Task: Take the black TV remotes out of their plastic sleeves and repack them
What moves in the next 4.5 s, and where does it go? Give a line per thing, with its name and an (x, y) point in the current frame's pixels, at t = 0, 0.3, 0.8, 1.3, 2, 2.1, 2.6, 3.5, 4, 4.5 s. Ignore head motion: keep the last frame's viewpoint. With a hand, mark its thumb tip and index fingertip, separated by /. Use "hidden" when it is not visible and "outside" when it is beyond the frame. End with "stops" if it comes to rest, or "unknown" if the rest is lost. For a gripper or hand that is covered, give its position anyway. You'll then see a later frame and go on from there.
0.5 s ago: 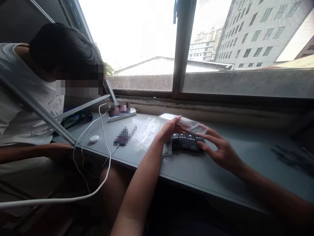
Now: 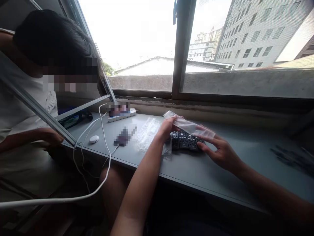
clear plastic sleeve: (189, 125) (190, 126) (191, 127) (189, 124) (183, 123) (183, 124) (170, 114) (165, 112) (167, 114) (169, 116)
left hand: (178, 116)/(183, 118) (173, 114)/(179, 116) (169, 112)/(177, 115) (181, 117)/(187, 116) (183, 117)/(188, 116) (183, 117)/(189, 117) (164, 110)/(167, 105) (158, 107)/(160, 104) (163, 108)/(164, 105) (168, 109)/(168, 106)
right hand: (199, 144)/(193, 136) (199, 144)/(193, 136) (200, 144)/(194, 136) (198, 147)/(195, 131) (197, 149)/(192, 136) (197, 149)/(192, 136) (201, 146)/(197, 133) (182, 152)/(175, 143) (177, 155)/(173, 146) (176, 155)/(176, 153)

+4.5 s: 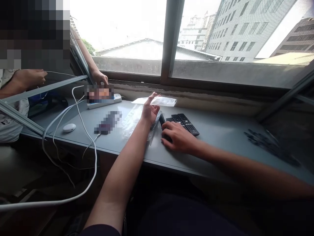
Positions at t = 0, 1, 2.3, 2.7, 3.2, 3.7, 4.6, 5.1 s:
black TV remote: (164, 125) (180, 110) (188, 117) (190, 118) (193, 118) (190, 117) (191, 116) (196, 122)
black TV remote: (171, 122) (176, 132) stops
left hand: (155, 93)/(154, 90) (151, 91)/(153, 92) (147, 93)/(152, 92) (148, 93)/(152, 93) (149, 93)/(153, 92) (149, 92)/(153, 92) (152, 94)/(154, 92) (154, 94)/(157, 94)
right hand: (161, 141)/(161, 139) (181, 108)/(183, 103) (192, 114)/(185, 115) (190, 115)/(185, 114) (191, 115)/(184, 114) (192, 116)/(184, 114) (185, 120)/(185, 112) (185, 122)/(183, 115)

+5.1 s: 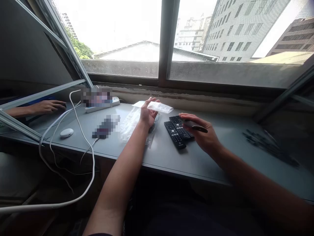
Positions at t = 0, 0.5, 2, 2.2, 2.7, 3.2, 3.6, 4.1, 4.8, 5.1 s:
clear plastic sleeve: (155, 106) (149, 105) (150, 105) (150, 104) (158, 103) (152, 101) (157, 101) (160, 99) (168, 107) (167, 106)
black TV remote: (193, 126) (181, 123) (183, 120) (181, 121) (178, 123) (175, 120) (172, 116) stops
left hand: (152, 97)/(154, 97) (144, 99)/(146, 97) (151, 99)/(150, 95) (151, 98)/(150, 95) (172, 104)/(172, 102) (165, 100)/(163, 100) (173, 105)/(172, 105) (166, 102)/(165, 102) (167, 102)/(168, 105) (167, 103)/(168, 105)
right hand: (182, 126)/(180, 118) (183, 122)/(178, 126) (185, 118)/(180, 116) (183, 120)/(178, 118) (180, 121)/(177, 117) (178, 123)/(177, 128) (179, 121)/(176, 124) (177, 123)/(174, 124) (177, 123)/(175, 118) (175, 124)/(176, 119)

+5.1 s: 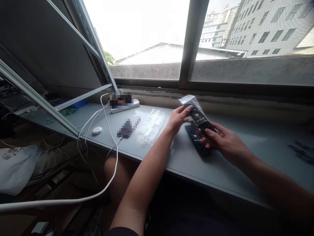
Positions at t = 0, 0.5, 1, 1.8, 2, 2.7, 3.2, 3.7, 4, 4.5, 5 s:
clear plastic sleeve: (193, 109) (193, 108) (197, 111) (193, 112) (193, 111) (201, 111) (195, 109) (196, 111) (196, 111) (197, 112) (197, 117)
black TV remote: (200, 119) (201, 120) (201, 120) (197, 118) (197, 116) (200, 110) (193, 107) (195, 109) (195, 110) (196, 110) (195, 115)
left hand: (195, 106)/(194, 107) (192, 104)/(193, 106) (201, 112)/(200, 113) (197, 106)/(198, 108) (198, 106)/(199, 109) (212, 122)/(211, 117) (209, 118)/(206, 114) (210, 121)/(206, 119) (211, 124)/(204, 121) (212, 123)/(209, 122) (196, 106)/(197, 111)
right hand: (204, 129)/(202, 122) (205, 129)/(201, 126) (205, 128)/(201, 126) (202, 134)/(201, 132) (203, 131)/(202, 131) (205, 129)/(203, 130) (201, 135)/(202, 134) (205, 129)/(203, 135) (206, 129)/(203, 135) (206, 129)/(205, 137) (206, 129)/(205, 137)

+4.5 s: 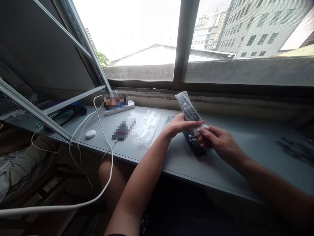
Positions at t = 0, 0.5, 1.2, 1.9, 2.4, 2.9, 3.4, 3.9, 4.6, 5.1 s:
clear plastic sleeve: (191, 113) (191, 118) (195, 117) (192, 113) (188, 110) (201, 124) (200, 126) (208, 128) (194, 131) (177, 135)
black TV remote: (190, 111) (189, 116) (194, 114) (188, 110) (181, 106) (195, 117) (198, 121) (203, 120) (190, 125) (175, 129)
left hand: (205, 123)/(202, 122) (189, 107)/(191, 112) (199, 114)/(199, 117) (187, 105)/(186, 107) (177, 103)/(178, 103) (189, 110)/(196, 106) (194, 111)/(194, 112) (196, 113)/(199, 108) (186, 108)/(182, 103) (178, 113)/(164, 105)
right hand: (199, 129)/(199, 137) (199, 130)/(199, 137) (200, 126)/(196, 138) (204, 125)/(199, 131) (213, 118)/(206, 124) (206, 126)/(200, 128) (211, 119)/(203, 125) (207, 125)/(201, 128) (200, 129)/(198, 130) (200, 130)/(197, 135)

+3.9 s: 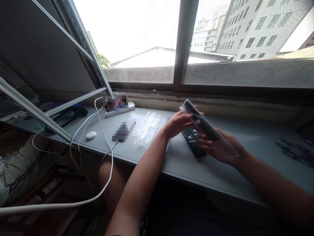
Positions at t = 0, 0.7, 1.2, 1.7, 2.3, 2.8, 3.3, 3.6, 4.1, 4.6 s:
clear plastic sleeve: (206, 129) (193, 133) (177, 136) (178, 140) (178, 142) (178, 143) (178, 143) stops
black TV remote: (201, 121) (190, 126) (175, 130) (178, 136) (178, 137) (177, 139) (178, 140) (178, 140) (178, 137) (180, 137)
left hand: (194, 115)/(198, 109) (185, 110)/(181, 105) (177, 114)/(164, 106) (181, 122)/(178, 108) (182, 124)/(183, 124) (181, 123)/(183, 122) (186, 124)/(184, 125) (187, 122)/(186, 124) (181, 114)/(178, 113) (169, 118)/(162, 121)
right hand: (206, 127)/(200, 130) (199, 130)/(197, 132) (199, 131)/(196, 136) (192, 146)/(190, 146) (190, 151)/(186, 147) (187, 155)/(181, 150) (187, 161)/(178, 155) (187, 160)/(178, 154) (187, 159)/(178, 149) (189, 147)/(184, 139)

